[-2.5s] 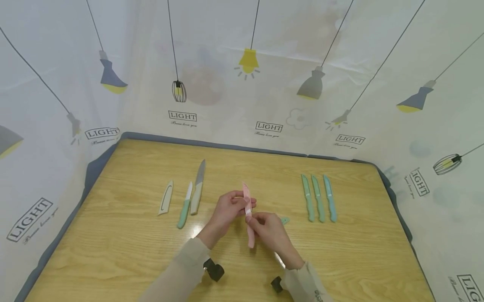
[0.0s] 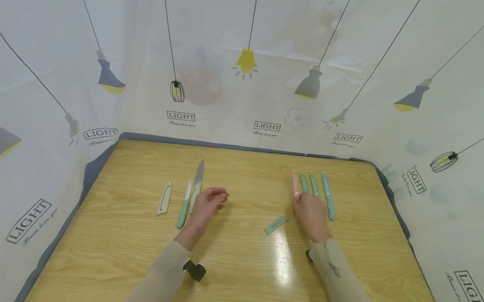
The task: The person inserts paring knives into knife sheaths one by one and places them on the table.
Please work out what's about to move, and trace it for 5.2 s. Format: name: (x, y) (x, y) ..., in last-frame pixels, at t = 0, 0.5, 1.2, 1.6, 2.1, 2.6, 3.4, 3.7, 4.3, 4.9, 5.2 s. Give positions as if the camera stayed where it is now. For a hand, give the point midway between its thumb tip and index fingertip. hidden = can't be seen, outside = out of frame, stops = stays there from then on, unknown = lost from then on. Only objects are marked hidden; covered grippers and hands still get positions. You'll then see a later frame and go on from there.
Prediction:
mint green knife sheath: (277, 225) (277, 225) (277, 225) (277, 225) (277, 225) (277, 225) (277, 225) (285, 221) (267, 214) (182, 192) (163, 189)
left hand: (227, 190) (215, 192) (189, 192) (189, 196) (178, 188) (173, 187) (263, 211) (278, 221) (264, 218) (195, 187) (174, 182)
right hand: (294, 200) (294, 200) (295, 199) (297, 196) (300, 202) (301, 203) (304, 203) (303, 203) (299, 199) (268, 199) (248, 200)

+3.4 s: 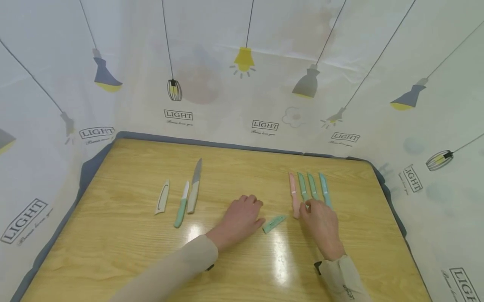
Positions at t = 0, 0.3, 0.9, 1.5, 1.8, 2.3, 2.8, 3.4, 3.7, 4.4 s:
mint green knife sheath: (275, 223) (282, 220) (266, 213) (185, 192) (164, 189) (146, 193) (144, 194) (145, 194) (145, 196) (150, 192)
mint green paring knife with white blade: (182, 206) (182, 206) (182, 206) (182, 206) (182, 206) (182, 206) (179, 199) (181, 197) (183, 195) (187, 203)
left hand: (261, 210) (276, 220) (261, 217) (193, 186) (172, 182) (153, 184) (152, 186) (153, 186) (152, 187) (159, 183)
right hand: (301, 202) (301, 202) (297, 198) (265, 198) (245, 199) (206, 202) (186, 212) (186, 209) (187, 208) (195, 210)

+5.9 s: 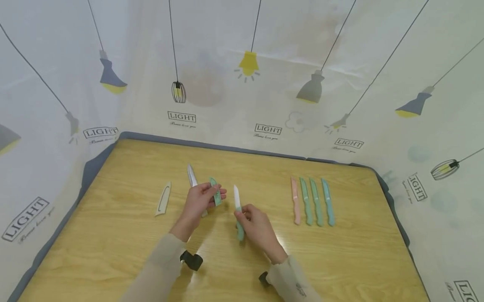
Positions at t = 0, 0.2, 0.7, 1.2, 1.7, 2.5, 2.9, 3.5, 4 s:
mint green knife sheath: (216, 191) (218, 191) (222, 191) (224, 191) (226, 190) (230, 191) (233, 193) stops
mint green paring knife with white blade: (238, 212) (240, 215) (240, 219) (239, 226) stops
left hand: (221, 183) (224, 182) (227, 182) (229, 182) (231, 181) (236, 184) (238, 186) stops
right hand: (237, 209) (238, 212) (239, 215) (238, 221) (238, 223) (238, 223) (239, 222) (239, 220) (238, 218)

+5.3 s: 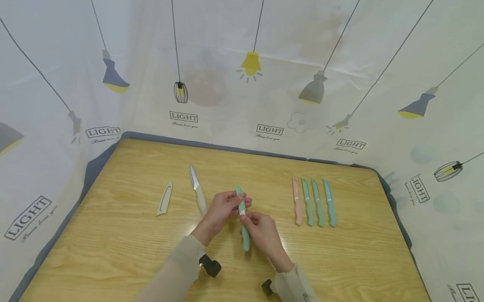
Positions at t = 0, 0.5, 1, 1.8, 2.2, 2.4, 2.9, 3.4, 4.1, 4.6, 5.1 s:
mint green knife sheath: (240, 199) (243, 199) (246, 202) (283, 188) stops
mint green paring knife with white blade: (244, 221) (246, 221) (249, 222) (283, 201) stops
left hand: (245, 192) (248, 193) (250, 194) (229, 193) (213, 188) (211, 188) (204, 186) (184, 177) (174, 182) (173, 192) (173, 194)
right hand: (242, 215) (244, 213) (250, 217) (283, 204) (284, 201) (284, 202) (283, 201) (286, 196) (285, 200) stops

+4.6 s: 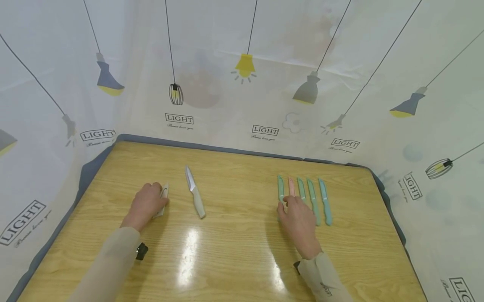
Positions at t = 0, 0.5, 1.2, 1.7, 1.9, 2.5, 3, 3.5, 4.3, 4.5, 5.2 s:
cream-handled steel knife: (195, 191) (195, 191) (195, 191) (195, 191) (195, 191) (194, 190) (195, 190) (201, 194) (227, 195) (235, 197) (247, 210)
cream knife sheath: (163, 200) (164, 199) (166, 190) (159, 186) (157, 187) (154, 188) (152, 188) (156, 188) (180, 189) (189, 189) (209, 193)
left hand: (169, 194) (169, 195) (171, 183) (164, 180) (162, 181) (161, 182) (160, 183) (163, 183) (186, 183) (194, 184) (213, 187)
right hand: (280, 200) (278, 200) (257, 199) (234, 198) (224, 198) (201, 197) (202, 196) (210, 196) (228, 196) (233, 198) (245, 210)

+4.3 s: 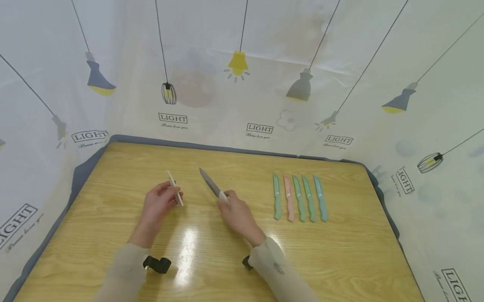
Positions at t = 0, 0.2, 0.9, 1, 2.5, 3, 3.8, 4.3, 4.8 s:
cream-handled steel knife: (220, 194) (227, 196) (240, 208) (240, 209) (242, 226) stops
cream knife sheath: (175, 189) (184, 189) (204, 193) (206, 193) (208, 190) (208, 190) (217, 189) (221, 189) (223, 191)
left hand: (181, 183) (189, 184) (208, 186) (209, 186) (210, 183) (210, 182) (220, 184) (224, 185) (226, 186)
right hand: (223, 194) (229, 197) (241, 209) (241, 210) (243, 226) stops

